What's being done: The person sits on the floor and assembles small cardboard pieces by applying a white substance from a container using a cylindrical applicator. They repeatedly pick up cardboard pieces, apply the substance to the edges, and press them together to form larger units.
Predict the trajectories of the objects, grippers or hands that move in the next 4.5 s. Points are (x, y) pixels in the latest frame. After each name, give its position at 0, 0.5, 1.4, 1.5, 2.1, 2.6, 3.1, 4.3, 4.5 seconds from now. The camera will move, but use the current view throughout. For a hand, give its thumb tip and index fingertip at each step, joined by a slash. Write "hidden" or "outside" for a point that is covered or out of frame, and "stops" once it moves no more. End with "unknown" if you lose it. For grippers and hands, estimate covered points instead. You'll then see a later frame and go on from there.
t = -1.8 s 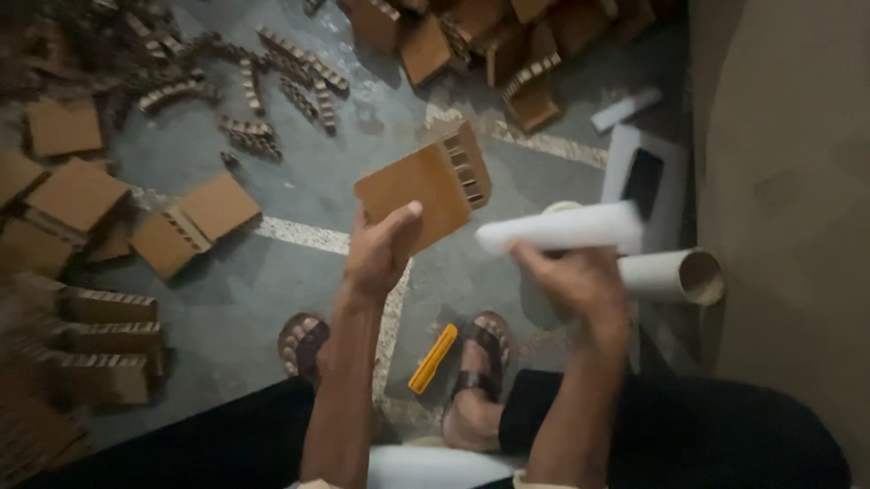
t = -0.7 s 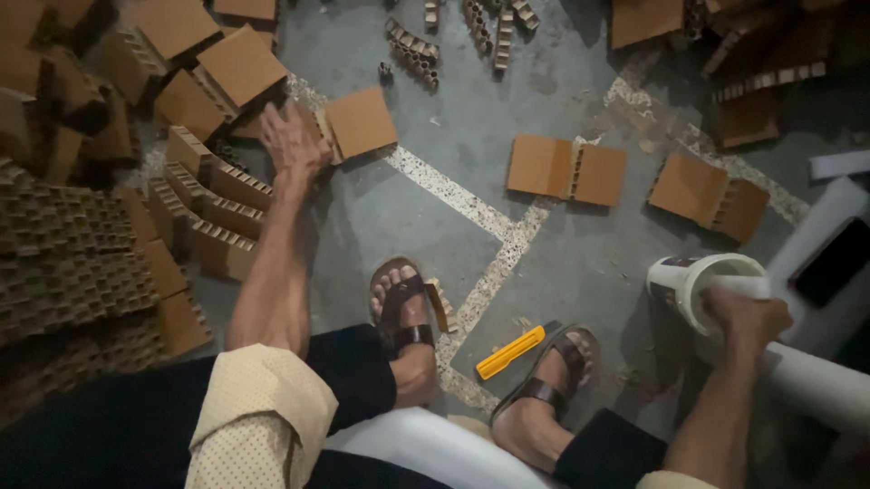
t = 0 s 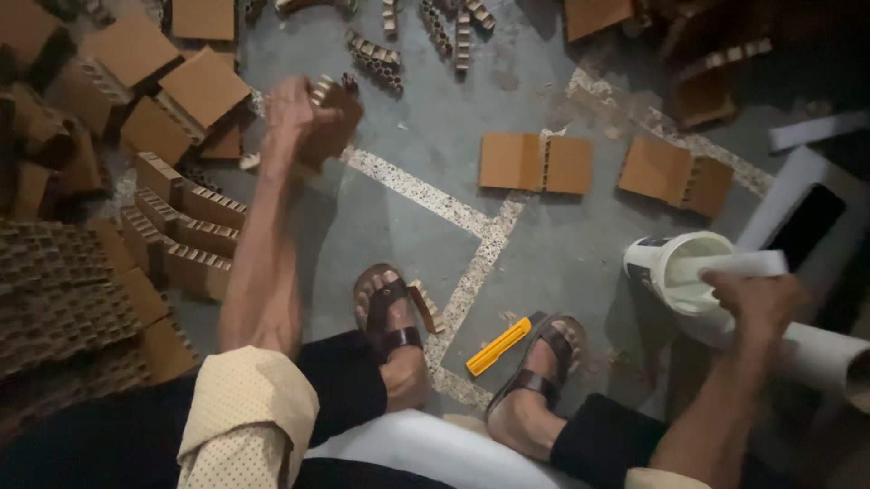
white foam applicator strip: (730, 268) (751, 295) (690, 270) (699, 242) (675, 286) (741, 332) (644, 288) (660, 253) (623, 280)
hinged honeycomb cardboard piece: (324, 122) (456, 138) (566, 243) (564, 247) (554, 223) (541, 207) (538, 210) (530, 202) (503, 195)
left hand: (342, 112)/(311, 92) (412, 159)/(418, 147) (548, 278)/(564, 224) (550, 281)/(566, 228) (530, 264)/(546, 219) (528, 245)/(539, 203) (551, 255)/(555, 214) (547, 253)/(548, 223) (516, 236)/(514, 196)
right hand: (706, 272)/(734, 274) (733, 286)/(723, 297) (634, 251)/(652, 248) (646, 230)/(659, 227) (630, 289)/(645, 280) (654, 309)/(682, 297) (597, 263)/(624, 264) (605, 263)/(625, 249) (578, 306)/(602, 283)

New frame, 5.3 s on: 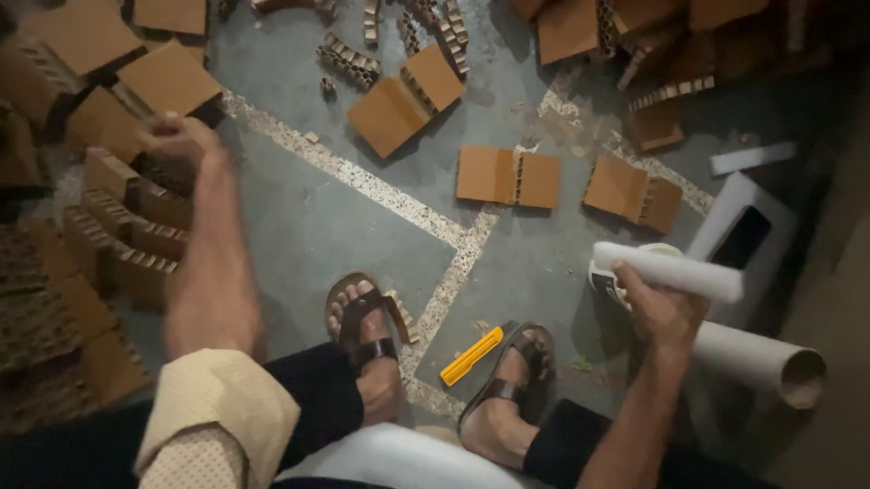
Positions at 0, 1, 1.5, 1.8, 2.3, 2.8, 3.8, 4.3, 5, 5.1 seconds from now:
white foam applicator strip: (667, 272) (729, 290) (660, 275) (669, 275) (748, 308) (693, 288) (636, 260) (698, 275) (624, 252) (628, 233)
hinged honeycomb cardboard piece: (143, 101) (255, 131) (374, 92) (475, 154) (531, 215) (553, 233) (542, 233) stops
left hand: (166, 114)/(160, 118) (254, 143)/(222, 118) (314, 75)/(280, 61) (427, 180)/(425, 164) (489, 237)/(495, 206) (516, 250)/(524, 223) (522, 263)/(532, 230) (524, 253)/(535, 214) (545, 258)/(547, 229) (547, 259)/(540, 229)
right hand: (619, 266)/(637, 265) (690, 282)/(714, 285) (637, 280)/(662, 283) (645, 281)/(668, 284) (728, 306)/(730, 310) (651, 289)/(657, 278) (598, 267)/(614, 253) (632, 281)/(663, 268) (589, 236)/(605, 233) (601, 228)/(601, 213)

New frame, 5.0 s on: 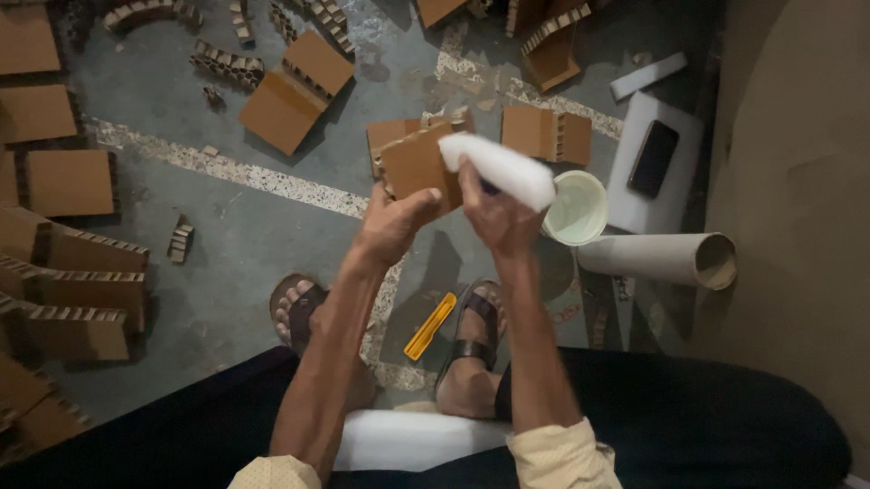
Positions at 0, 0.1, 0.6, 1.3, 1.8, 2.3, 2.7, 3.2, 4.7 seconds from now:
white foam applicator strip: (498, 168) (500, 150) (495, 190) (504, 185) (507, 156) (543, 149) (529, 194) (575, 199) (615, 194)
hinged honeycomb cardboard piece: (426, 163) (425, 168) (418, 161) (415, 160) (423, 166) (433, 167) (439, 172) (447, 210) (447, 210)
hinged honeycomb cardboard piece: (52, 182) (52, 182) (52, 182) (52, 182) (52, 182) (52, 182) (52, 182) (52, 182) (270, 224)
left hand: (432, 194)/(433, 167) (436, 195)/(429, 169) (423, 188)/(424, 161) (421, 186)/(424, 154) (428, 193)/(427, 165) (439, 195)/(443, 171) (438, 195)/(444, 174) (220, 168)/(186, 183) (270, 192)/(257, 185)
right hand: (462, 160)/(476, 154) (475, 151)/(470, 136) (465, 205)/(475, 194) (475, 203)/(491, 185) (470, 171)/(480, 164) (495, 175)/(510, 170) (491, 223)/(508, 208) (533, 214)/(551, 198) (575, 198)/(591, 201)

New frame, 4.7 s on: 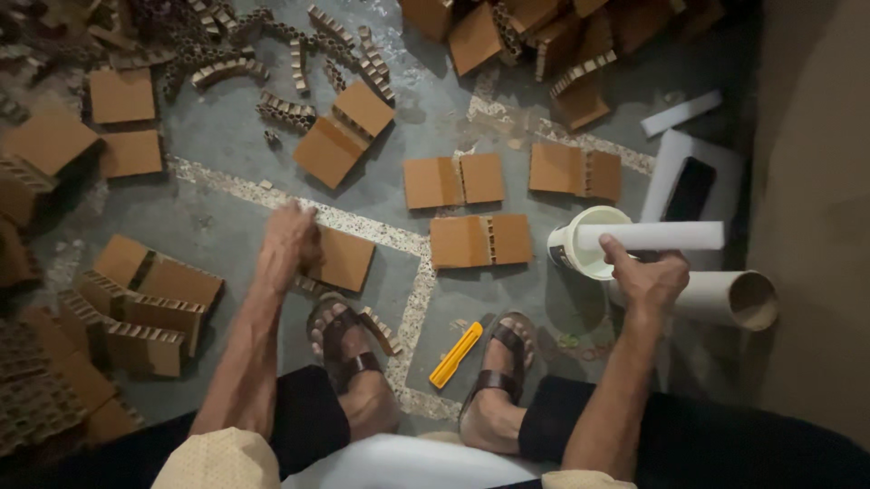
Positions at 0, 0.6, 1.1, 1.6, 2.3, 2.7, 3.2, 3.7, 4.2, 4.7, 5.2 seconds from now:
white foam applicator strip: (650, 236) (639, 241) (647, 249) (623, 250) (618, 240) (674, 232) (622, 227) (538, 209) (546, 182) (546, 229) (538, 244)
hinged honeycomb cardboard piece: (324, 254) (309, 264) (345, 218) (382, 163) (399, 182) (425, 193) (439, 195) (455, 208) (453, 216) (443, 184) (439, 187)
left hand: (323, 228)/(312, 222) (354, 252)/(349, 243) (345, 195)/(328, 158) (344, 196)/(350, 166) (353, 209)/(371, 184) (375, 219)/(396, 194) (412, 227)/(418, 196) (443, 246)/(455, 211) (445, 248)/(451, 210) (413, 226)/(420, 196) (442, 219)/(436, 189)
right hand: (608, 240)/(626, 243) (608, 247)/(629, 240) (624, 251)/(633, 245) (612, 252)/(631, 264) (598, 253)/(633, 252) (657, 232)/(660, 237) (605, 231)/(602, 216) (498, 215)/(515, 204) (507, 190)/(522, 179) (515, 241)/(535, 222) (498, 244)/(505, 225)

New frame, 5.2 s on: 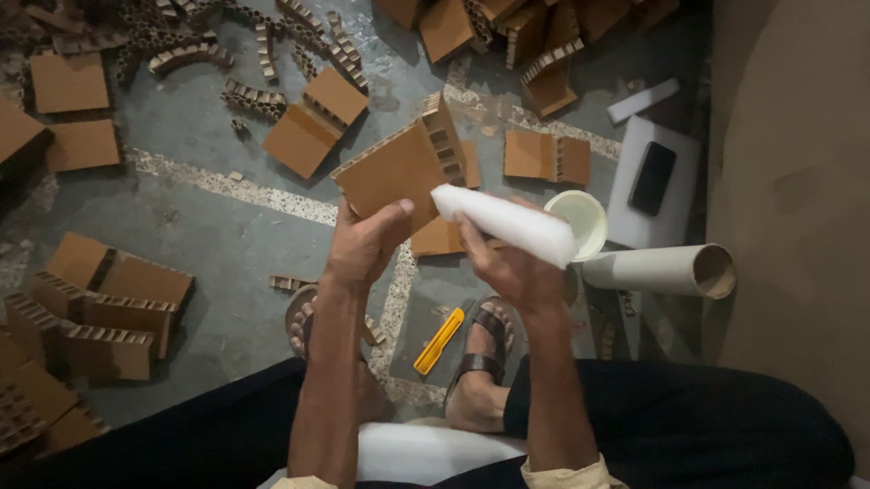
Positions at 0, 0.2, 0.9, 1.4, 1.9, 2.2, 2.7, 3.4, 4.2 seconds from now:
white foam applicator strip: (503, 224) (497, 214) (490, 192) (513, 144) (520, 199) (536, 202) (518, 208) (608, 208) (575, 205)
hinged honeycomb cardboard piece: (400, 171) (404, 172) (408, 179) (409, 186) (390, 168) (336, 225) (320, 225) stops
hinged honeycomb cardboard piece: (120, 270) (120, 270) (120, 270) (120, 270) (120, 270) (120, 270) (120, 270) (111, 269) (277, 144)
left hand: (406, 205)/(397, 174) (410, 207)/(401, 179) (413, 211)/(387, 182) (415, 213)/(408, 174) (377, 199)/(373, 173) (273, 217)/(219, 228) (173, 221)/(105, 212) (189, 259)/(110, 274) (295, 181)/(266, 134)
right hand: (464, 227)/(469, 207) (462, 205)/(470, 194) (463, 203)/(463, 190) (465, 160)/(471, 145) (476, 223)/(488, 207) (494, 216)/(507, 210) (476, 217)/(489, 217) (568, 212)/(588, 208) (561, 220)/(573, 216)

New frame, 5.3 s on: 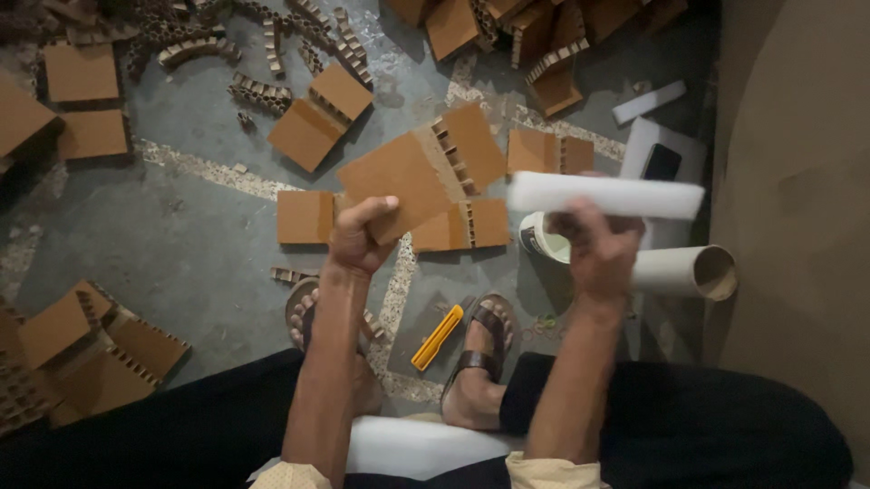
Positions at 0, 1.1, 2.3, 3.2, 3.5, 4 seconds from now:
white foam applicator strip: (605, 197) (521, 215) (518, 203) (538, 219) (526, 165) (554, 174)
hinged honeycomb cardboard piece: (423, 170) (425, 186) (432, 185) (417, 173) (427, 189) (428, 193)
left hand: (388, 201)/(396, 174) (398, 219)/(410, 194) (439, 209)/(440, 185) (423, 203)/(424, 178) (434, 211)/(425, 173) (438, 215)/(436, 175)
right hand: (580, 206)/(582, 183) (487, 219)/(498, 209) (489, 192)/(490, 177) (489, 228)/(500, 212) (475, 172)/(490, 167) (493, 174)/(508, 156)

